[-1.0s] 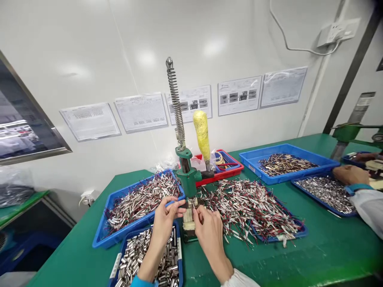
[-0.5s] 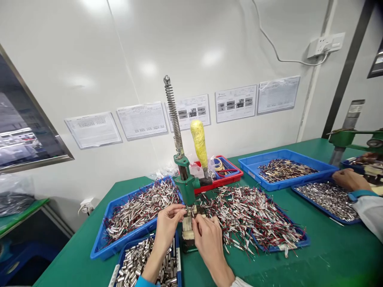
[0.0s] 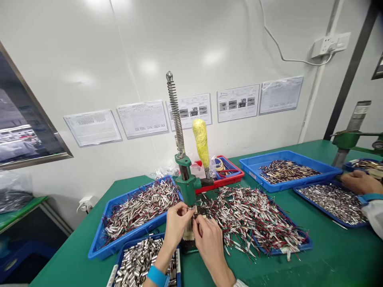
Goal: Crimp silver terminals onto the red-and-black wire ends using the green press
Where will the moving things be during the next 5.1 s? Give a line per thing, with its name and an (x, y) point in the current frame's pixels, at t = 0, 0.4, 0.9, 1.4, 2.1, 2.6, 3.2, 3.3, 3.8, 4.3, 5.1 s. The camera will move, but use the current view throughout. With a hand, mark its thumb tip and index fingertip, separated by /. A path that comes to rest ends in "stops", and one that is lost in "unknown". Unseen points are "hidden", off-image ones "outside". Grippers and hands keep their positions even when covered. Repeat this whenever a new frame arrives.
yellow-wrapped press lever: (202, 143) (202, 143) (202, 143) (221, 161) (202, 145) stops
red-and-black wire with white tip: (195, 217) (195, 217) (195, 219) (191, 221) (194, 240) hidden hidden hidden hidden hidden hidden
red-and-black wire with white tip: hidden hidden hidden hidden hidden (224, 243) (218, 243) (215, 232) (202, 234) (194, 219) (195, 218)
silver terminal sleeve: (194, 210) (194, 210) (194, 210) (190, 213) (189, 226) hidden hidden hidden hidden hidden hidden
silver terminal sleeve: hidden hidden hidden hidden hidden hidden hidden (166, 248) (163, 240) (169, 233) (193, 211)
left hand: (195, 208)/(190, 215) (195, 210)/(192, 212) (196, 207)/(187, 220) (189, 220)/(188, 210) (189, 220)/(195, 220) (150, 223)/(146, 210) (160, 253)/(165, 254) (163, 250)/(166, 252) (161, 241)/(165, 232) (167, 234)/(171, 227) (194, 210)/(190, 214)
right hand: (196, 220)/(196, 228) (197, 221)/(195, 228) (204, 216)/(203, 225) (225, 142)/(199, 156) (211, 254)/(215, 260) (228, 256)/(223, 253) (216, 239)/(216, 240) (213, 229)/(213, 231) (199, 232)/(201, 234) (194, 217)/(196, 221) (196, 221)/(197, 229)

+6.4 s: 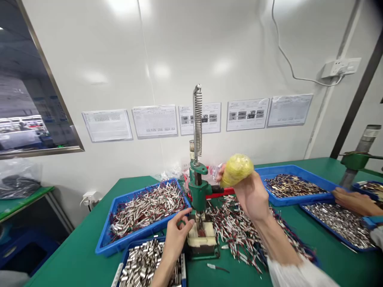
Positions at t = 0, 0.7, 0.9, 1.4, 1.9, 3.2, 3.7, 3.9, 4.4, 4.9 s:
yellow-wrapped press lever: (236, 171) (216, 151) stops
red-and-black wire with white tip: (201, 226) (202, 235) (196, 245) hidden hidden hidden hidden hidden hidden hidden
red-and-black wire with white tip: hidden hidden hidden (251, 245) (230, 242) (201, 222) stops
silver terminal sleeve: (200, 218) (199, 223) (193, 232) hidden hidden hidden hidden hidden hidden hidden
left hand: (195, 218)/(194, 209) (201, 218)/(203, 220) (193, 226)/(199, 230) (160, 226)/(155, 217) (173, 251)/(176, 250) (195, 212)/(195, 212) (200, 214)/(201, 216) stops
right hand: (242, 148)/(215, 159) (246, 254)/(246, 260) (243, 247)/(245, 250) (250, 246)/(249, 243) (233, 245)/(227, 238) (199, 219)/(204, 232) (201, 221)/(204, 232) (202, 222)/(204, 232) (202, 221)/(204, 232) (205, 221)/(208, 229)

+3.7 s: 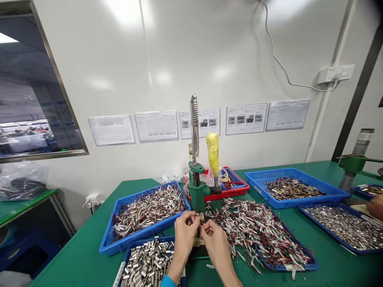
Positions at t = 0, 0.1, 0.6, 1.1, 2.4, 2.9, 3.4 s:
red-and-black wire with white tip: (202, 222) (202, 223) (202, 223) (202, 223) (204, 236) (203, 272) hidden
silver terminal sleeve: (200, 216) (201, 216) (201, 217) hidden (203, 227) (196, 246) hidden
right hand: (201, 224)/(203, 235) (201, 224)/(203, 234) (201, 224)/(203, 234) (204, 224)/(207, 232) (252, 260)/(250, 260) (248, 257)/(245, 261) (240, 243)/(242, 247)

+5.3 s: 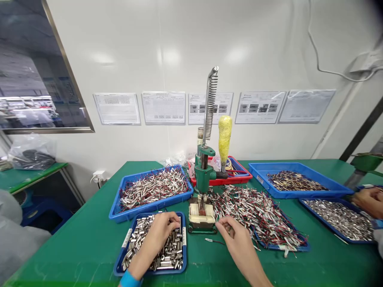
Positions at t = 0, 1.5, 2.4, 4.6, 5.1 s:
yellow-wrapped press lever: (224, 139) (224, 139) (243, 147) (226, 138) (226, 138)
red-and-black wire with white tip: (218, 225) (205, 201) (203, 202) hidden hidden
right hand: (216, 222)/(218, 229) (204, 204)/(205, 212) (263, 143)/(227, 150) unknown

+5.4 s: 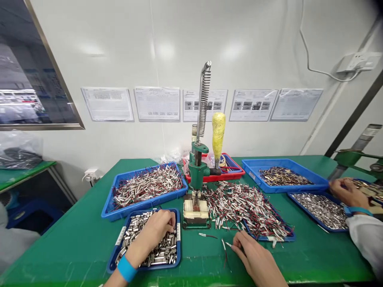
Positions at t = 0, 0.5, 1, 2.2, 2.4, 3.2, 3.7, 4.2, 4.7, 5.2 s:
red-and-black wire with white tip: (232, 246) (199, 198) (196, 201) (199, 198) (200, 200) (199, 202) (201, 212) (195, 229) hidden hidden
red-and-black wire with white tip: (225, 250) (225, 250) (225, 250) (225, 250) (225, 250) (225, 250) (223, 240) stops
silver terminal sleeve: hidden (178, 212) (185, 197) (198, 193) (198, 194) (198, 196) (198, 203) (190, 212) hidden hidden
right hand: (234, 244)/(237, 251) (200, 198)/(201, 201) (196, 201)/(198, 209) (197, 202)/(197, 208) (205, 197)/(205, 202) (237, 189)/(228, 181) (224, 237)/(226, 244) unknown

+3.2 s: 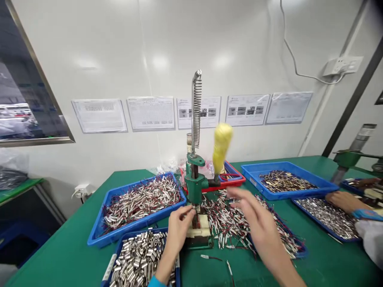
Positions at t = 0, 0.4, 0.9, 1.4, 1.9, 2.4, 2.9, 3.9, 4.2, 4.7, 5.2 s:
red-and-black wire with white tip: (198, 218) (200, 231) (194, 256) hidden hidden hidden hidden hidden hidden hidden hidden
red-and-black wire with white tip: (230, 272) (228, 260) (228, 260) (228, 260) (228, 259) (231, 259) (206, 227) (196, 215) (198, 213) (197, 213) (198, 221)
silver terminal sleeve: (197, 210) (197, 220) (188, 234) hidden hidden hidden hidden hidden hidden hidden hidden
silver terminal sleeve: hidden hidden hidden hidden hidden (169, 237) (179, 241) (192, 206) (197, 207) (196, 207) (196, 210)
left hand: (196, 208)/(196, 206) (198, 214)/(202, 217) (182, 217)/(187, 224) (163, 227)/(168, 224) (168, 235)/(171, 236) (165, 237)/(169, 239) (177, 243)/(177, 241) (192, 205)/(192, 204) (197, 206)/(195, 213) (197, 206)/(198, 214) (195, 209)/(194, 205)
right hand: (239, 203)/(228, 193) (229, 258)/(232, 265) unknown

